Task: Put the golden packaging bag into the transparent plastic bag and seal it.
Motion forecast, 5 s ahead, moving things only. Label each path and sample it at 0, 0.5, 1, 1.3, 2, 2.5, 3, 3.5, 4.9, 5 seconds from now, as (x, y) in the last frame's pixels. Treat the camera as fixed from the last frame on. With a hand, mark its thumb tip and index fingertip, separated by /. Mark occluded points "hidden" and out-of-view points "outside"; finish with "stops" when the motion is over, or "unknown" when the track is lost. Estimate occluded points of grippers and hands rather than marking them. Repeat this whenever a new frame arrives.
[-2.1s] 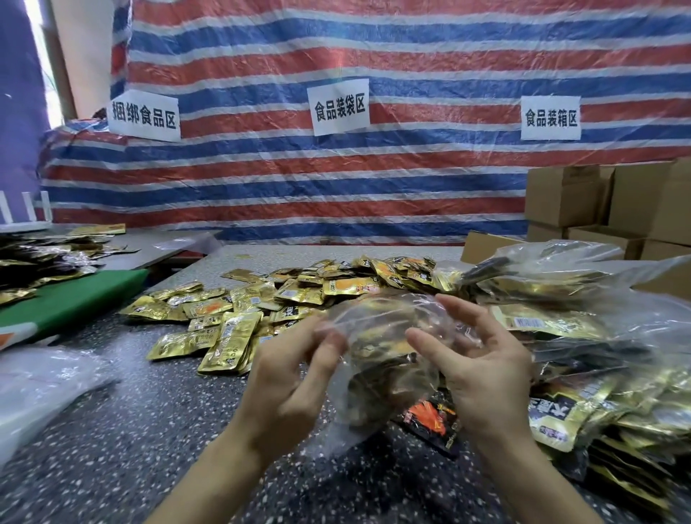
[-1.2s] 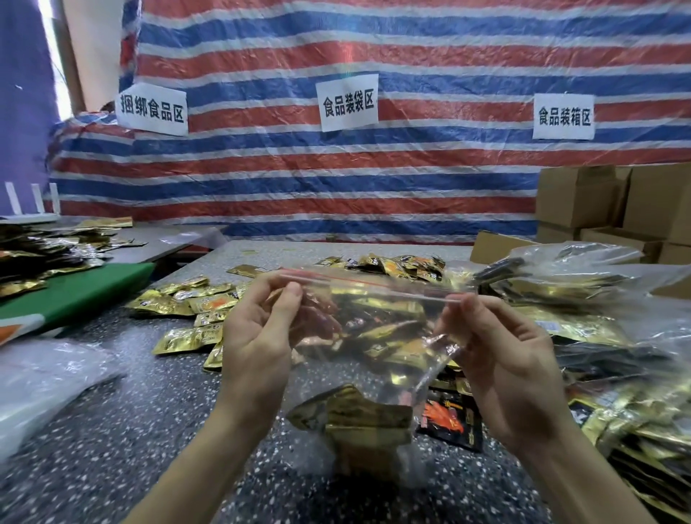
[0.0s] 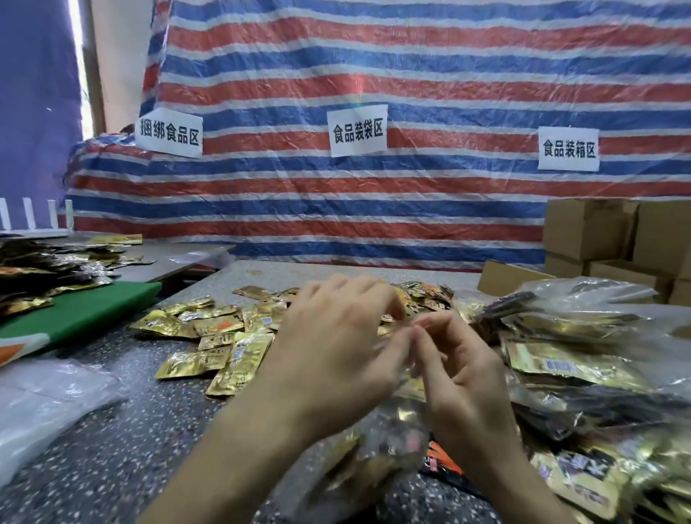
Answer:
clear zip bag filled with gold packets: (356, 448) (369, 465) (369, 465) (369, 462) (370, 458) (382, 454) (386, 435) (396, 428) (389, 437) (393, 439)
left hand: (416, 321)/(406, 310) (414, 360)/(403, 370) (394, 372)/(390, 388) (391, 381)/(381, 400) (386, 388)/(373, 404) (383, 392)/(371, 412) (390, 388)/(375, 404) (379, 371)/(380, 377) (360, 348)/(375, 365) (363, 351)/(376, 366)
right hand: (403, 326)/(398, 334) (413, 350)/(400, 360) (400, 372)/(391, 378) (403, 369)/(394, 378) (380, 393)/(379, 381) (389, 375)/(387, 377) (403, 361)/(401, 371) (419, 362)/(415, 367) (351, 360)/(364, 370) (357, 357)/(366, 370)

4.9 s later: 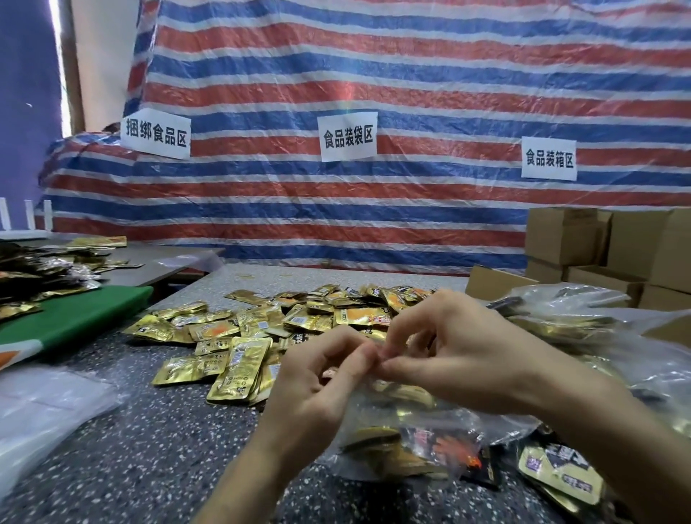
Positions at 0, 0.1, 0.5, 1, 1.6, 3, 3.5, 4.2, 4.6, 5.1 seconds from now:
clear zip bag filled with gold packets: (405, 432) (409, 434) (411, 436) (406, 434) (406, 431) (425, 428) (411, 427) (499, 297) (550, 266) (557, 310)
left hand: (374, 350)/(390, 366) (377, 353)/(390, 367) (383, 354)/(392, 367) (375, 351)/(392, 360) (372, 349)/(384, 367) (367, 335)/(379, 351) (333, 334)/(348, 340) (442, 398)/(423, 346) (420, 401)/(426, 359) (417, 401)/(423, 368)
right hand: (367, 361)/(379, 371) (372, 359)/(380, 371) (372, 366)/(395, 373) (385, 372)/(395, 375) (415, 397)/(423, 397) (451, 386)/(449, 372) unknown

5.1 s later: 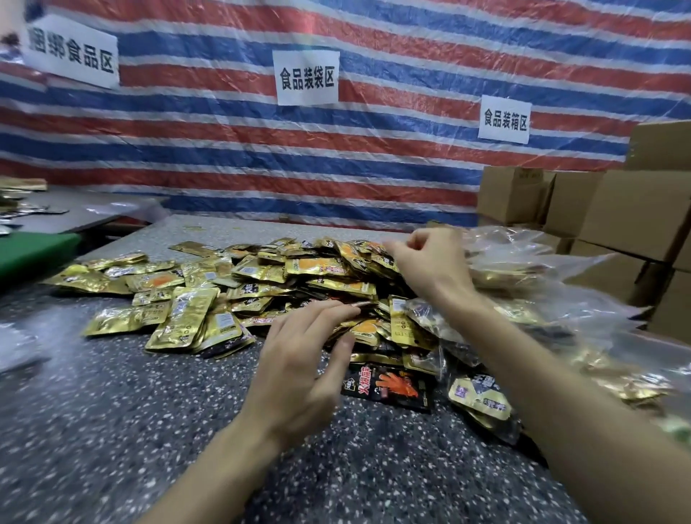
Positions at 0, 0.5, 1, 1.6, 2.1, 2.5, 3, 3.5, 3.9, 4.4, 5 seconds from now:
clear zip bag with red seal line: hidden hidden outside (250, 278) (315, 330) (319, 361) (317, 359) (316, 356) (322, 346) (327, 365) (347, 333)
bundle of gold snack packets: (182, 318) (182, 318) (182, 318) (182, 318) (182, 318) (182, 318) (193, 307) (202, 315) (265, 255) (334, 312) (319, 324)
left hand: (354, 338)/(363, 309) (154, 313)/(158, 305) (2, 370)/outside (267, 326)/(281, 320) (311, 377)/(308, 371) (321, 369)/(315, 376) (220, 321)/(198, 318) (201, 341)/(184, 307) (245, 272)/(216, 238) (309, 316)/(305, 271) (323, 332)/(327, 286)
right hand: (395, 239)/(407, 261) (332, 333)/(335, 351) (335, 331)/(339, 353) (347, 315)/(337, 352) (327, 352)/(318, 368) (314, 348)/(331, 389) (344, 346)/(358, 370) (357, 337)/(375, 345) (357, 329)/(361, 308) (345, 334)/(364, 302) (367, 342)/(346, 296)

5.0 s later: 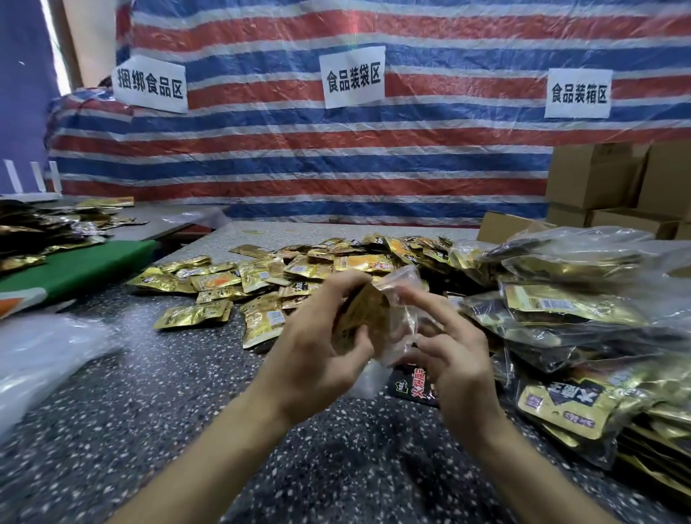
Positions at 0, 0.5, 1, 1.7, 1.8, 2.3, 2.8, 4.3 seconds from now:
clear zip bag with red seal line: (395, 330) (371, 351) (368, 339) (368, 359) (368, 357) (378, 370) (395, 382) (418, 364)
bundle of gold snack packets: (364, 319) (350, 337) (371, 360) (379, 384) (379, 382) (389, 384) (424, 417) (416, 374)
bundle of gold and black snack packets: (265, 324) (265, 324) (261, 313) (258, 303) (251, 290) (318, 252) (345, 307) (437, 445)
left hand: (369, 328)/(371, 278) (331, 341)/(336, 309) (306, 254)/(312, 259) (268, 332)/(267, 306) (256, 320)/(243, 286) (268, 250)/(261, 231) (323, 282)/(315, 234) (369, 330)/(362, 305)
right hand: (418, 340)/(394, 290) (391, 336)/(382, 314) (409, 315)/(404, 299) (404, 324)/(397, 308) (404, 322)/(397, 305) (404, 321)/(399, 297) (405, 318)/(404, 282) (439, 291)/(444, 293)

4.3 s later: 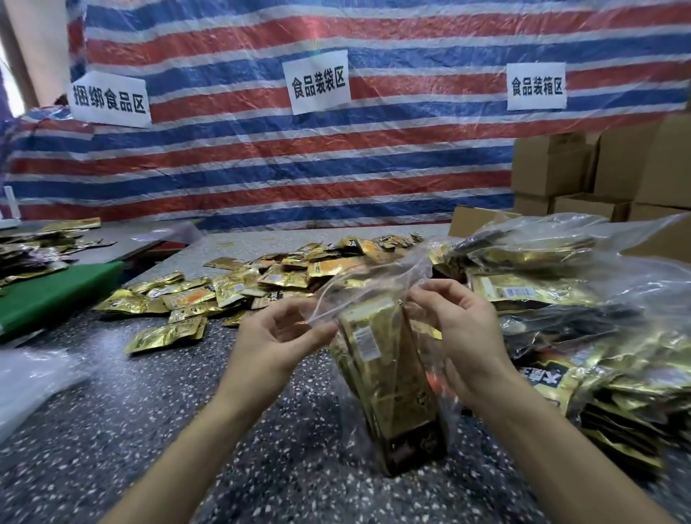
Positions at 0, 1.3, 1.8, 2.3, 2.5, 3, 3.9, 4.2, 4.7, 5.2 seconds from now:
clear zip bag with red seal line: (389, 362) (363, 340) (365, 346) (324, 350) (324, 342) (320, 310) (305, 324) (308, 329) (313, 334) (304, 337)
bundle of gold snack packets: (387, 373) (360, 381) (356, 382) (332, 374) (332, 364) (316, 350) (294, 361) (289, 363) (289, 368) (281, 372)
bundle of gold and black snack packets: (410, 441) (315, 372) (312, 373) (298, 379) (296, 375) (273, 349) (257, 358) (329, 352) (331, 357) (323, 358)
left hand: (337, 334)/(330, 309) (272, 248)/(283, 253) (272, 261)/(284, 266) (297, 270)/(305, 274) (284, 255)/(291, 260) (287, 231)/(294, 236) (256, 246)/(265, 255) (267, 249)/(276, 255) (274, 258)/(281, 252) (268, 258)/(268, 258)
right hand: (404, 289)/(408, 290) (458, 246)/(438, 244) (456, 244)/(434, 252) (310, 266)/(308, 230) (297, 271)/(295, 268) (296, 245)/(304, 247) (285, 260)/(292, 263) (291, 263)/(296, 264) (309, 266)/(317, 267) (317, 274)/(321, 271)

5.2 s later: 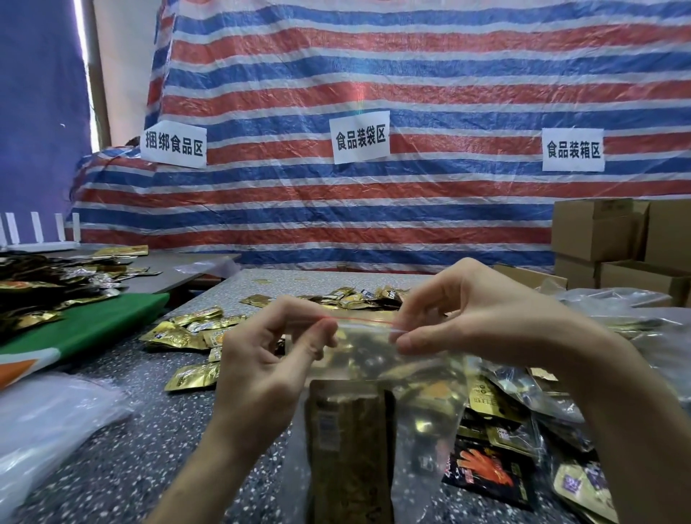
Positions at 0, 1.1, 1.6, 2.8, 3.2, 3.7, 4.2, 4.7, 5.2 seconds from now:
clear zip bag with red seal line: (373, 416) (368, 405) (369, 404) (383, 410) (388, 407) (386, 409) (406, 400) (428, 399) (427, 396)
bundle of gold snack packets: (348, 454) (350, 452) (353, 452) (358, 441) (368, 445) (372, 452) (412, 447) (426, 450) (445, 444)
bundle of gold and black snack packets: (389, 441) (390, 438) (391, 437) (393, 432) (403, 429) (405, 431) (362, 436) (378, 435) (399, 446)
left hand: (339, 327)/(339, 326) (305, 314)/(312, 319) (312, 313)/(315, 321) (413, 316)/(389, 327) (384, 322)/(377, 330) (351, 335)/(351, 341) (323, 331)/(321, 339) (341, 304)/(351, 317) (392, 290)/(403, 304)
right hand: (387, 347)/(389, 344) (437, 321)/(442, 325) (423, 327)/(432, 326) (401, 321)/(402, 321) (413, 315)/(416, 315) (426, 322)/(424, 316) (459, 317)/(460, 320) (507, 313)/(491, 311) (422, 485)/(390, 417)

